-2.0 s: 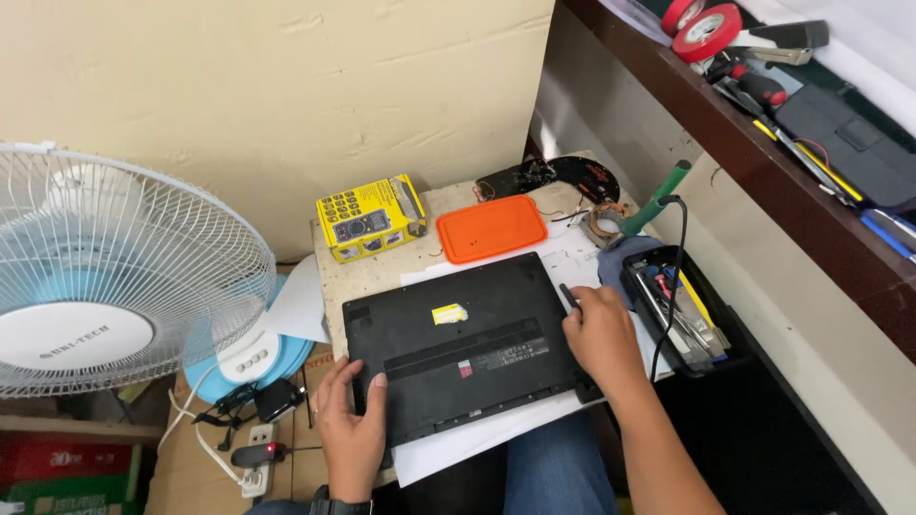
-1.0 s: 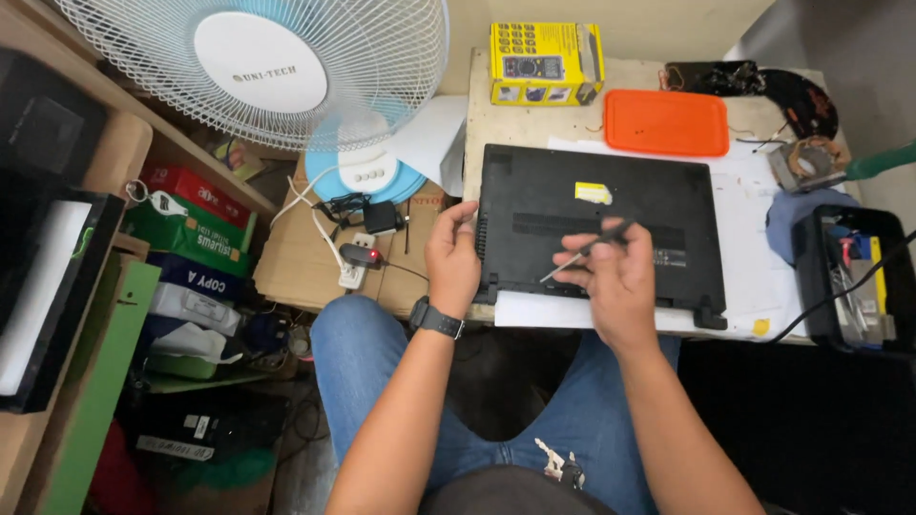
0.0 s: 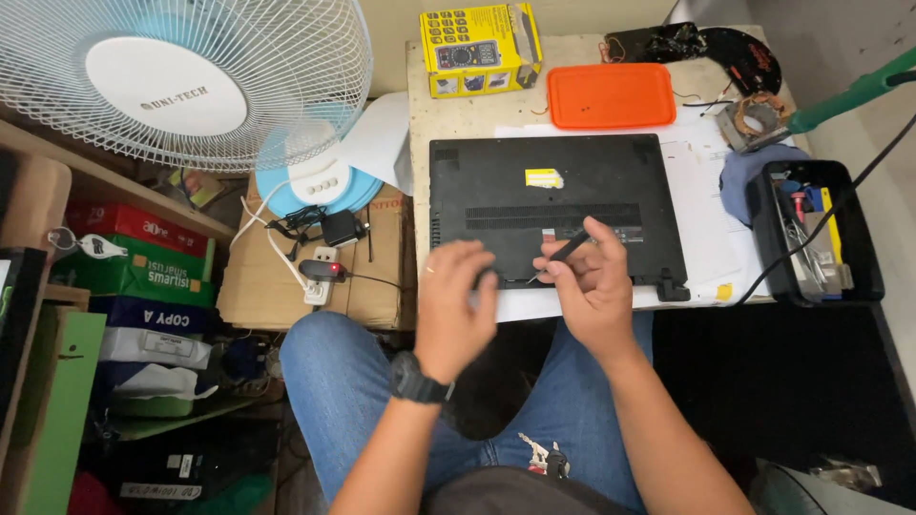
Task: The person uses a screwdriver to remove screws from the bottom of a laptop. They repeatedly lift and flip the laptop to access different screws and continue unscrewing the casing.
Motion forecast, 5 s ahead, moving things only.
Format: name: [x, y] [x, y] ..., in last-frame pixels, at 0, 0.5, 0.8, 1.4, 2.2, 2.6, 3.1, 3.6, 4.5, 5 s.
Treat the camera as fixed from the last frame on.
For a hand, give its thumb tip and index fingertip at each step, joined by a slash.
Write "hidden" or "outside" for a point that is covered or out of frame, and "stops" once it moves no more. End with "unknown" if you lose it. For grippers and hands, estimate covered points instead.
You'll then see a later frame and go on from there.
black precision screwdriver: [563, 252] [540, 271] [548, 264] [575, 251] [615, 228] [616, 229] [653, 213] [653, 220] [623, 267] [598, 276]
left hand: [489, 274]/[495, 257] [526, 294]/[514, 270] [525, 295]/[514, 269] [530, 295]/[516, 268] [524, 235]/[523, 234] [533, 263]/[529, 262] [573, 132]/[560, 131] [562, 184]/[559, 193] [529, 306]/[531, 272] [589, 282]/[592, 274]
right hand: [554, 266]/[588, 218] [524, 278]/[523, 264] [535, 277]/[531, 254] [553, 264]/[560, 235] [591, 236]/[605, 214] [592, 239]/[604, 215] [624, 222]/[637, 200] [625, 230]/[642, 204] [603, 277]/[677, 226] [596, 268]/[599, 255]

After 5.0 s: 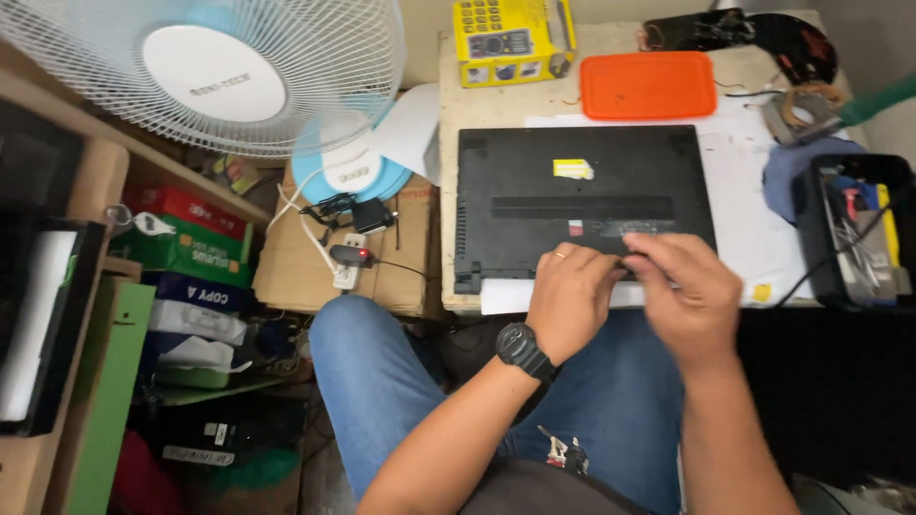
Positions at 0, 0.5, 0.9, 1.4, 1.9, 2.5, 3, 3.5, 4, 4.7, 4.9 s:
black precision screwdriver: [625, 263] [617, 260] [621, 261] [630, 268] [636, 255] [646, 256] [651, 256] [723, 227] [732, 238] [693, 257] [682, 259]
left hand: [616, 272]/[619, 264] [617, 267]/[605, 277] [609, 275]/[618, 271] [611, 283]/[605, 261] [606, 289]/[603, 255] [601, 283]/[603, 264] [609, 279]/[605, 269] [604, 147]/[606, 149] [587, 130]/[596, 122] [623, 298]/[639, 270] [623, 298]/[639, 271]
right hand: [624, 256]/[627, 241] [634, 259]/[618, 241] [632, 252]/[630, 237] [601, 263]/[617, 235] [623, 264]/[630, 237] [628, 264]/[637, 238] [631, 264]/[643, 236] [689, 232]/[714, 210] [698, 246]/[736, 215] [665, 269]/[756, 225] [661, 271]/[731, 225]

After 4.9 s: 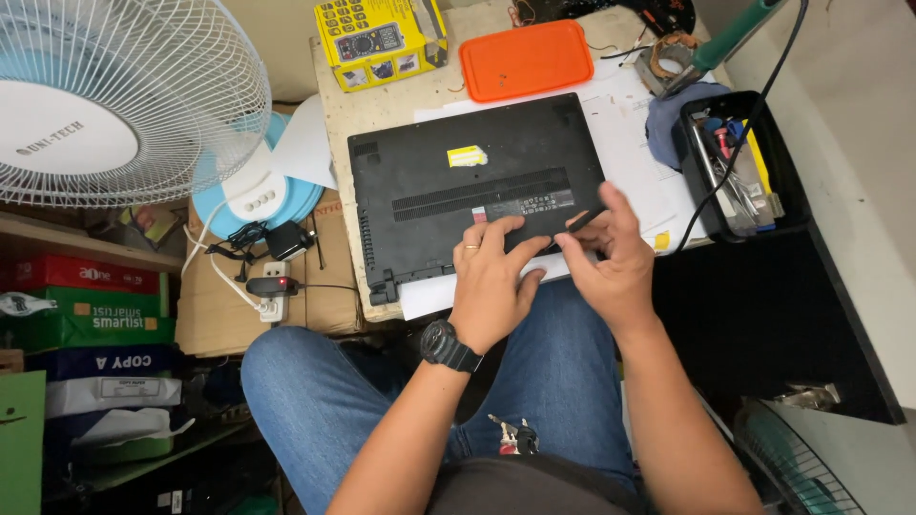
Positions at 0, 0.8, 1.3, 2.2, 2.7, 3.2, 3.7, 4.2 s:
black precision screwdriver: [578, 225] [561, 238] [600, 227] [579, 218] [604, 194] [633, 191] [627, 209] [622, 217]
left hand: [536, 272]/[545, 243] [449, 221]/[468, 208] [545, 240]/[561, 236] [537, 260]/[548, 221] [543, 219]/[545, 216] [479, 89]/[485, 81] [527, 262]/[533, 231] [524, 262]/[531, 232]
right hand: [564, 239]/[612, 183] [570, 221]/[562, 202] [576, 220]/[571, 197] [563, 230]/[570, 199] [579, 203]/[595, 171] [604, 196]/[623, 168] [607, 224]/[683, 165] [602, 230]/[663, 176]

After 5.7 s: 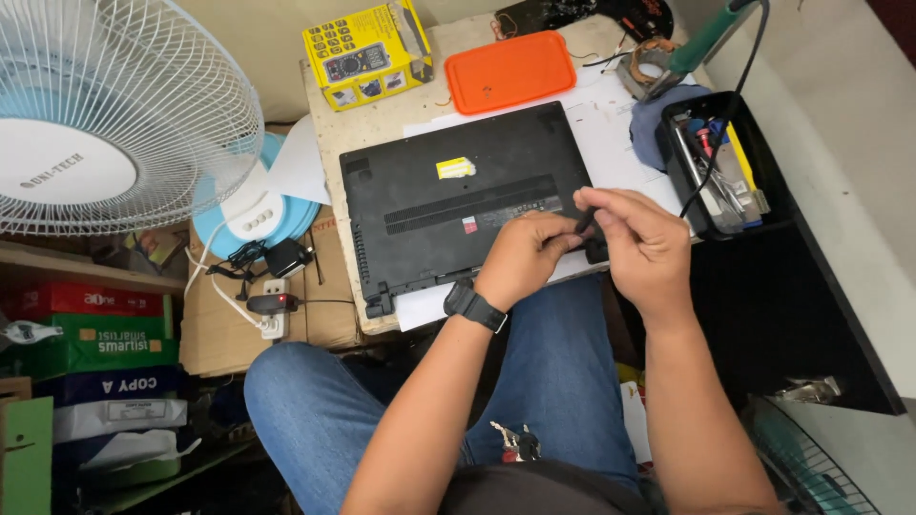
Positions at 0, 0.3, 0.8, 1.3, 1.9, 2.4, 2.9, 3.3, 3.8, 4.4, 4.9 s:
black precision screwdriver: [584, 223] [587, 219] [598, 222] [605, 214] [593, 231] [604, 217] [607, 210] [608, 210] [595, 219] stops
left hand: [583, 236]/[587, 232] [589, 242]/[573, 235] [559, 261]/[565, 221] stops
right hand: [591, 208]/[580, 196] [568, 237]/[576, 213] [585, 232]/[584, 211] [586, 232]/[590, 210] [567, 236]/[575, 216] [586, 232]/[590, 200] [588, 230]/[596, 199] [586, 230]/[593, 201] [579, 234]/[581, 208] stops

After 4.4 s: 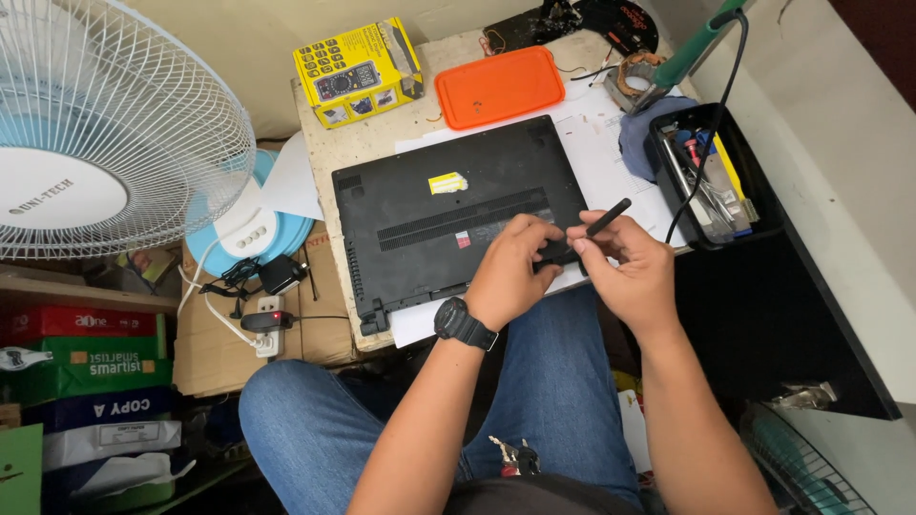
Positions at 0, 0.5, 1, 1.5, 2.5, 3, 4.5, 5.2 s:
black Lenovo laptop: [462, 216] [462, 216] [462, 216] [462, 216] [462, 216] [462, 216] [462, 212] [536, 102]
black precision screwdriver: [598, 225] [594, 228] [591, 231] [605, 224] [607, 200] stops
left hand: [555, 271]/[560, 237] [555, 271]/[560, 236] [557, 271]/[560, 237] [555, 271]/[559, 238] [554, 270]/[557, 239] [510, 261]/[510, 248] [342, 259]/[331, 256] [501, 185]/[554, 175]
right hand: [579, 240]/[581, 216] [577, 243]/[578, 222] [575, 247]/[574, 226] [584, 236]/[585, 213] [714, 213]/[720, 205] [604, 260]/[602, 246] [562, 217]/[545, 221] [553, 237]/[578, 229]

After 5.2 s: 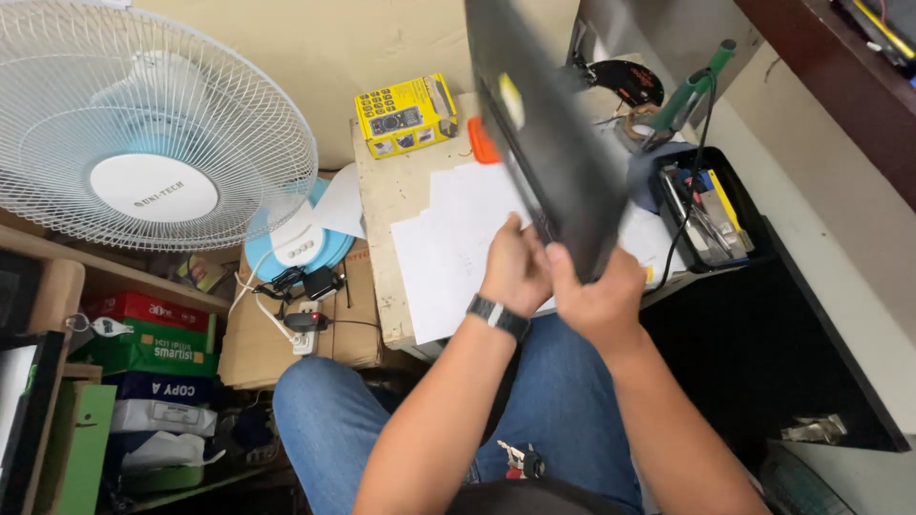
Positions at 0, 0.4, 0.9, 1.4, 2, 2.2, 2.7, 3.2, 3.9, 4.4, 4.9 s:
black Lenovo laptop: [547, 136] [474, 194] [457, 199] [461, 176] [518, 163] [493, 219] [477, 255] [478, 253] [476, 256] [477, 255] [467, 242]
left hand: [519, 208]/[566, 202] [553, 215]/[592, 216] [540, 210]/[576, 217] [522, 213]/[560, 225] [382, 238]/[425, 228] [396, 243]/[426, 217] [440, 253]/[471, 220] [474, 225]/[483, 200] [506, 132]/[504, 126] [394, 275]/[375, 254] [384, 275]/[370, 259]
right hand: [556, 244]/[577, 238] [534, 270]/[494, 239] [527, 267]/[490, 239] [511, 249]/[496, 215] [585, 193]/[591, 189] [576, 229]/[568, 230] [555, 240]/[547, 247] [544, 237]/[569, 220] [545, 243]/[571, 222] [549, 241]/[572, 221] [541, 211]/[563, 196]

